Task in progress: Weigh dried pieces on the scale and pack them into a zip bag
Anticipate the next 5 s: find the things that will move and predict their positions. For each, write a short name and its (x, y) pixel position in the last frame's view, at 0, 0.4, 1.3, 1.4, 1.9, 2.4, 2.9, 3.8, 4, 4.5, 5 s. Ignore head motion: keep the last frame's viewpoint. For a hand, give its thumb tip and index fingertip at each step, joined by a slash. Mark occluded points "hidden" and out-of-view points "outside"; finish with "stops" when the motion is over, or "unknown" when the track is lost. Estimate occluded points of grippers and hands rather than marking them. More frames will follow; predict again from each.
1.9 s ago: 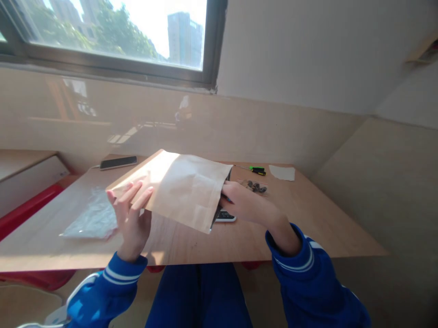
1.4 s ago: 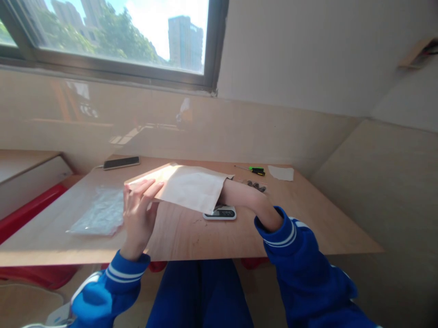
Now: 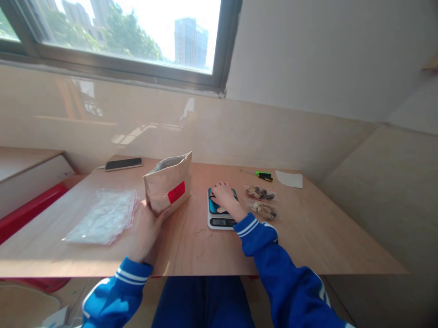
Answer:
clear zip bag: hidden hidden hidden hidden hidden hidden (102, 213) (203, 231) (209, 228) (216, 242) (192, 221)
small dried slice: hidden (247, 193) (256, 228) (249, 215) hidden hidden hidden hidden hidden hidden hidden
left hand: (169, 206)/(156, 199) (168, 208)/(156, 203) (166, 210)/(155, 208) (166, 210)/(156, 207) (166, 209)/(158, 204) (162, 198)/(150, 188) (122, 214)/(121, 213) (205, 257)/(208, 239) (212, 253)/(213, 230) (215, 258)/(216, 233) (187, 217)/(185, 208)
right hand: (211, 196)/(211, 195) (246, 196)/(243, 194) (256, 228)/(258, 223) (248, 216)/(249, 209) (198, 175)/(189, 165) (262, 273)/(253, 269) (244, 278)/(233, 277) (217, 237)/(221, 244) (219, 241)/(212, 238) (215, 242)/(214, 243) (226, 202)/(224, 196)

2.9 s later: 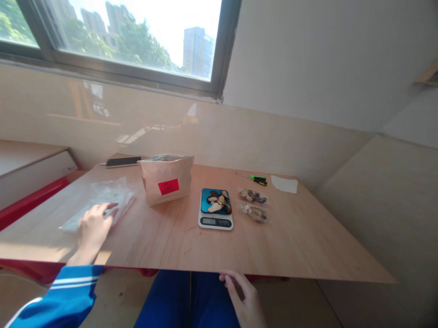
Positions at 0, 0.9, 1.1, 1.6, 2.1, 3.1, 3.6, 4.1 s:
clear zip bag: (99, 206) (190, 226) (195, 224) (202, 237) (181, 217) (192, 224) (194, 218) (191, 218)
pile of dark and pale dried slices: (217, 202) (217, 202) (217, 202) (217, 202) (217, 202) (216, 196) (190, 215) (187, 216)
left hand: (118, 208)/(117, 207) (190, 250)/(193, 233) (197, 248)/(198, 225) (199, 253)/(202, 228) (176, 212)/(175, 204) (186, 202)/(182, 207) (178, 199)/(177, 206) (175, 200)/(174, 206)
right hand: (228, 275)/(218, 274) (202, 232)/(206, 240) (203, 236)/(199, 234) (200, 237)/(200, 239) (216, 201)/(216, 196) (207, 201)/(214, 184) (205, 196)/(200, 179) (212, 201)/(213, 194)

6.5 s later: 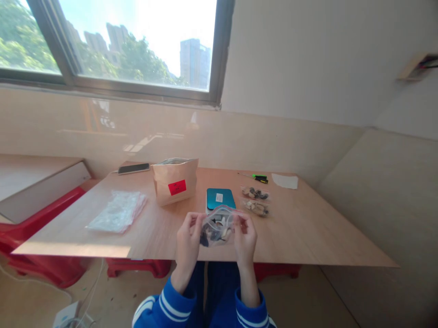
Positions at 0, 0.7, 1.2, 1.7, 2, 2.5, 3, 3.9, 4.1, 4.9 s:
clear zip bag: (218, 228) (211, 234) (210, 236) (211, 237) (209, 236) (209, 237) (212, 240) stops
pile of dark and pale dried slices: (216, 233) (208, 239) (207, 239) (208, 239) (206, 239) (207, 240) (209, 242) (207, 244) stops
left hand: (200, 215)/(201, 219) (187, 218)/(189, 221) (186, 222)/(187, 223) (186, 223)/(186, 224) (185, 224)/(188, 224) (190, 226)/(192, 225) (195, 228)/(194, 228) (198, 228)/(197, 228) (198, 229)/(197, 229) (195, 230)/(199, 229)
right hand: (237, 216)/(235, 217) (237, 221)/(232, 227) (239, 223)/(234, 224) (241, 224)/(237, 225) (238, 223)/(235, 224) (231, 223)/(227, 225) (237, 223)/(235, 228) (226, 224)/(223, 225) (227, 224)/(224, 225) (220, 229)/(220, 229)

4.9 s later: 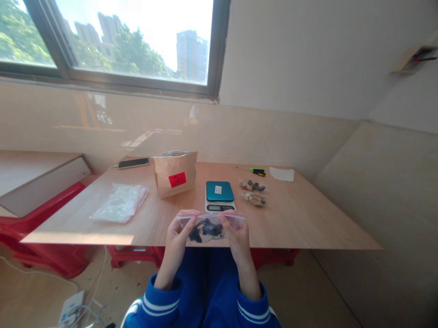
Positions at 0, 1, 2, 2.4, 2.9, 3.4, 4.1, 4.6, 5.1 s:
brown paper pouch with red label: (175, 174) (175, 174) (175, 174) (175, 174) (175, 174) (175, 174) (188, 187) (184, 196) (188, 197)
clear zip bag: (209, 228) (208, 230) (208, 226) (209, 221) (217, 215) (249, 202) stops
pile of dark and pale dried slices: (207, 231) (208, 232) (208, 230) (209, 226) (218, 223) (246, 207) (249, 205) stops
left hand: (195, 217)/(199, 216) (201, 222)/(202, 221) (207, 219)/(208, 218) (208, 212)/(207, 214) (197, 195)/(210, 201) (155, 157)/(154, 155) (185, 178)/(187, 178) (189, 198)/(192, 190) (182, 188)/(185, 184)
right hand: (219, 216)/(219, 216) (217, 220)/(214, 220) (211, 217)/(210, 217) (211, 211)/(211, 213) (235, 193)/(228, 202) (254, 188)/(264, 182) (205, 185)/(197, 185) unknown

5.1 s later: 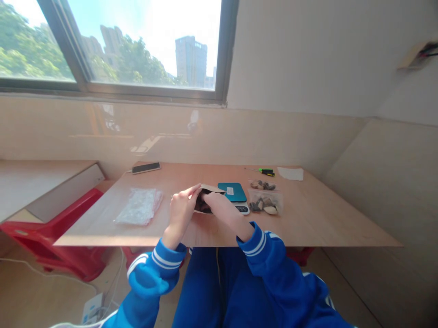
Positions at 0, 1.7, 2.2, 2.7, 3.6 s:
brown paper pouch with red label: (204, 199) (202, 204) (199, 206) (195, 203) (188, 187)
few dark dried slices: hidden hidden hidden (209, 203) (236, 178)
left hand: (200, 190)/(202, 187) (184, 211)/(193, 196) (181, 213)/(187, 199) (187, 210)/(188, 199) (183, 201)/(177, 197)

